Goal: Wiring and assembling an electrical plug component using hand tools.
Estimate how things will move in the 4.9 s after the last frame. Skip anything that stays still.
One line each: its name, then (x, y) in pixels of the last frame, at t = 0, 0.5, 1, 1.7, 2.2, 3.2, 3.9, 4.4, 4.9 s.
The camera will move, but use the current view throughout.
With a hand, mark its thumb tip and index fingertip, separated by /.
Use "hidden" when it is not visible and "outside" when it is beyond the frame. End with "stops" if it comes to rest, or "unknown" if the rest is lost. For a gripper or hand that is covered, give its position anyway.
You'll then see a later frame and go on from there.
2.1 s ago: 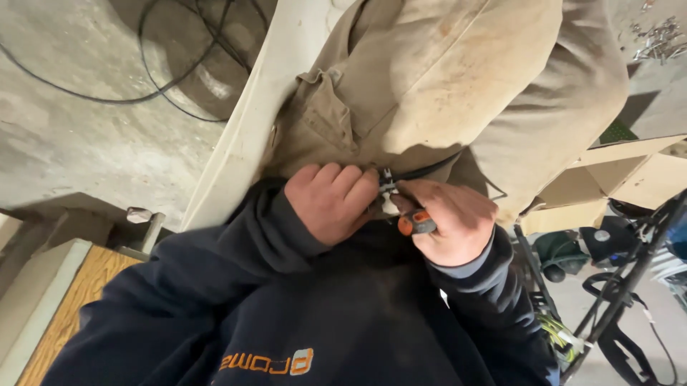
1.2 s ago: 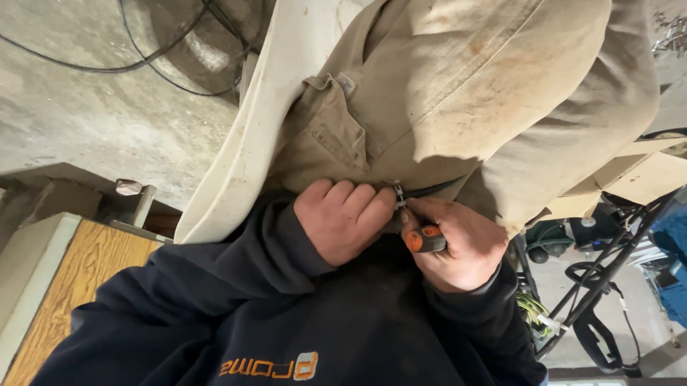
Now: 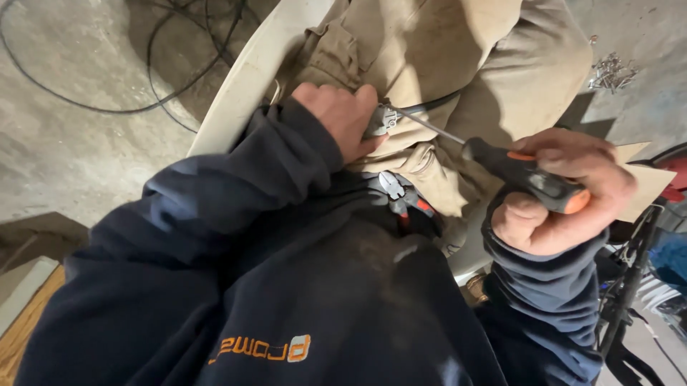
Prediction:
black and orange screwdriver: (488, 158) (493, 145) (487, 150) (484, 159) (473, 156) (460, 163) (470, 161) (466, 158) (463, 157)
right hand: (514, 203)/(572, 159) (516, 182)/(575, 144) (509, 171)/(525, 151) (500, 197)/(529, 182) (475, 211)/(504, 147) (488, 202)/(487, 167) (467, 210)/(515, 150) (473, 213)/(520, 167) (466, 207)/(513, 168)

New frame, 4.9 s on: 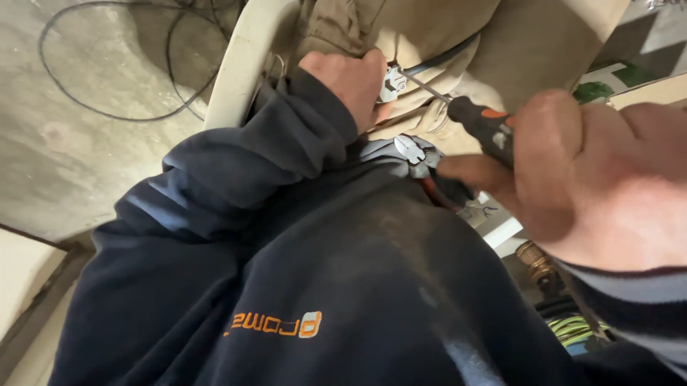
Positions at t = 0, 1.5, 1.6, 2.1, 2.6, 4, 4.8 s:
grey electrical plug on black cable: (392, 85) (390, 88) (391, 88) (391, 88) (388, 102) (376, 107) (378, 108)
black and orange screwdriver: (472, 116) (465, 128) (469, 126) (473, 125) hidden (433, 198) (436, 195)
left hand: (389, 102)/(364, 75) (387, 108)/(363, 80) (386, 109)/(362, 80) (387, 107)/(363, 80) (378, 112)/(391, 73) (381, 124)/(380, 93) (378, 123)/(385, 91)
right hand: (479, 174)/(534, 121) (485, 187)/(509, 127) (486, 175)/(541, 132) (475, 170)/(563, 156) unknown

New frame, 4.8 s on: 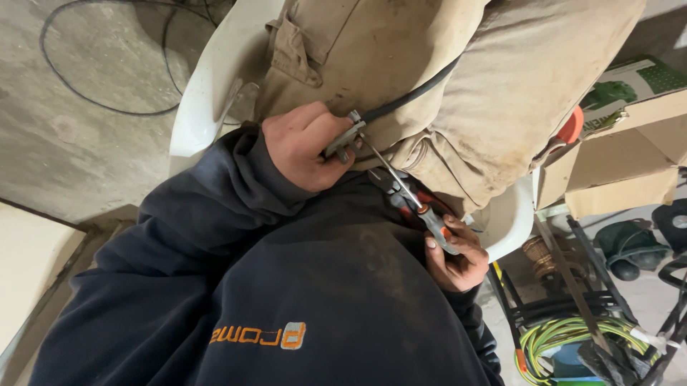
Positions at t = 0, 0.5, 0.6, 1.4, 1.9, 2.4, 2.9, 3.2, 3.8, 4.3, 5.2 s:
grey electrical plug on black cable: (343, 138) (350, 135) (347, 134) (348, 138) (349, 136) (352, 137) (358, 193) (361, 222) (357, 230) (360, 231) (340, 219)
black and orange screwdriver: (422, 210) (417, 209) (412, 206) (422, 210) (426, 209) (428, 206) (427, 231) (433, 241) (422, 245) (431, 241) (409, 247)
left hand: (346, 152)/(349, 123) (332, 156)/(352, 126) (334, 157)/(351, 126) (338, 156)/(348, 127) (334, 157)/(351, 125) (337, 157)/(353, 126) (340, 193)/(357, 175) (345, 219)/(361, 216) (345, 228)/(356, 226) (348, 233)/(361, 222) (349, 215)/(342, 208)
right hand: (431, 240)/(455, 240) (426, 238)/(440, 227) (436, 236)/(438, 225) (421, 242)/(450, 216) (432, 236)/(452, 215) (430, 226)/(449, 212) (432, 237)/(439, 222) (428, 244)/(438, 231) (428, 244)/(431, 234) (419, 243)/(435, 231) (414, 259)/(416, 242)

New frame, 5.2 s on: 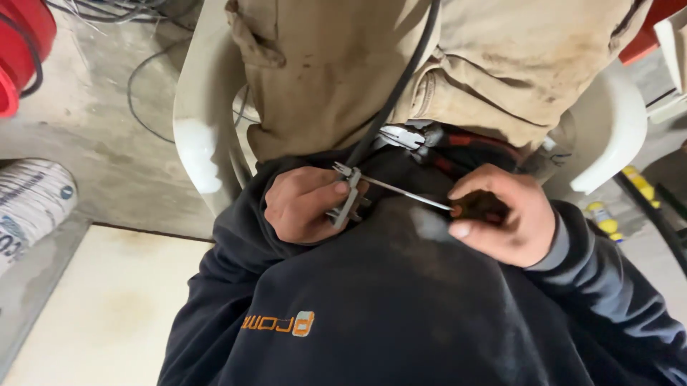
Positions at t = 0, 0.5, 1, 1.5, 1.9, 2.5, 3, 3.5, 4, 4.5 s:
grey electrical plug on black cable: (347, 197) (368, 196) (349, 256) (356, 337) (337, 352) (335, 359) (277, 265) (281, 274) (267, 246) (265, 232)
black and orange screwdriver: (449, 208) (446, 211) (464, 214) (460, 203) (457, 194) (451, 179) (404, 207) (398, 239) (419, 246) (418, 246)
left hand: (362, 190)/(340, 186) (357, 204)/(366, 190) (346, 267)/(351, 233) (354, 345)/(374, 341) (327, 385)/(377, 334) outside/(353, 340) (321, 327)/(328, 242) (246, 316)/(299, 233) (226, 299)/(250, 173) (228, 286)/(247, 151)
right hand: (455, 220)/(457, 200) (461, 208)/(447, 203) (465, 235)/(461, 199) (445, 226)/(453, 191) (440, 213)/(461, 190) (438, 226)/(445, 191) (403, 219)/(418, 214) (412, 250)/(400, 230) (425, 249)/(426, 256) (424, 251)/(426, 250)

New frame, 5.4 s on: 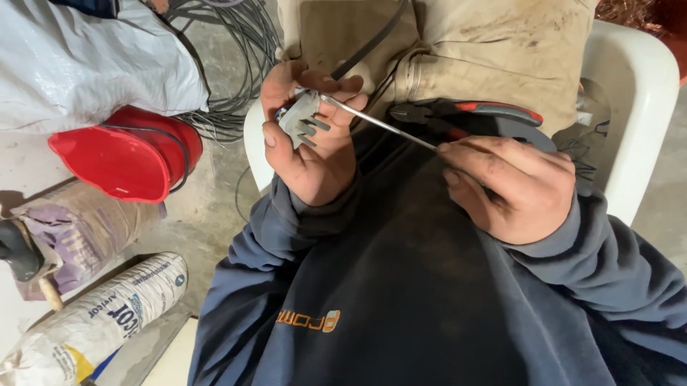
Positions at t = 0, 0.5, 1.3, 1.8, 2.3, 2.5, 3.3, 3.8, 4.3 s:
grey electrical plug on black cable: (298, 116) (313, 124) (331, 147) (336, 216) (332, 202) (329, 210) (333, 209) (329, 221) (322, 216)
black and orange screwdriver: (429, 147) (440, 150) (447, 165) (479, 177) (498, 171) (502, 175) (483, 187) (484, 189) (460, 202)
left hand: (264, 130)/(294, 74) (286, 149)/(303, 86) (320, 191)/(352, 123) (352, 244)/(337, 138) (359, 236)/(337, 134) (357, 244)/(324, 137) (360, 241)/(335, 135) (350, 252)/(332, 146) (345, 247)/(335, 149)
right hand: (452, 172)/(451, 148) (470, 163)/(456, 152) (477, 182)/(465, 169) (474, 186)/(482, 177) (489, 189)/(519, 163) (507, 190)/(534, 173) (501, 197)/(508, 168) (486, 194)/(509, 187) (464, 217)/(471, 190)

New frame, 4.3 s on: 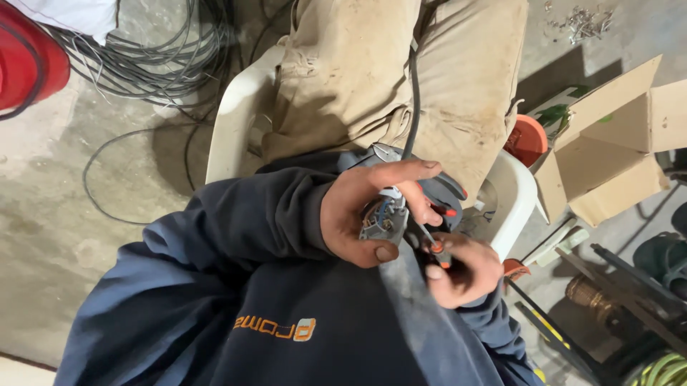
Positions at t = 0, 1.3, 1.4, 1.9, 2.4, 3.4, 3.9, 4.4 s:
grey electrical plug on black cable: (383, 220) (389, 229) (387, 228) (383, 219) (388, 214) (357, 142) (358, 146) (351, 146)
black and orange screwdriver: (435, 246) (433, 258) (433, 261) (431, 248) (426, 258) (429, 207) (433, 210) (421, 215)
left hand: (391, 253)/(434, 169) (394, 262)/(437, 172) (391, 260)/(435, 177) (385, 253)/(423, 165) (392, 245)/(430, 167) (344, 145)/(363, 123) (342, 153)/(365, 128) (337, 157)/(351, 128)
right hand: (435, 259)/(446, 239) (453, 254)/(437, 245) (454, 253)/(433, 254) (432, 254)/(441, 247) (446, 261)/(426, 255) (441, 222)/(444, 209) (446, 226)/(449, 211) (439, 236)/(433, 215)

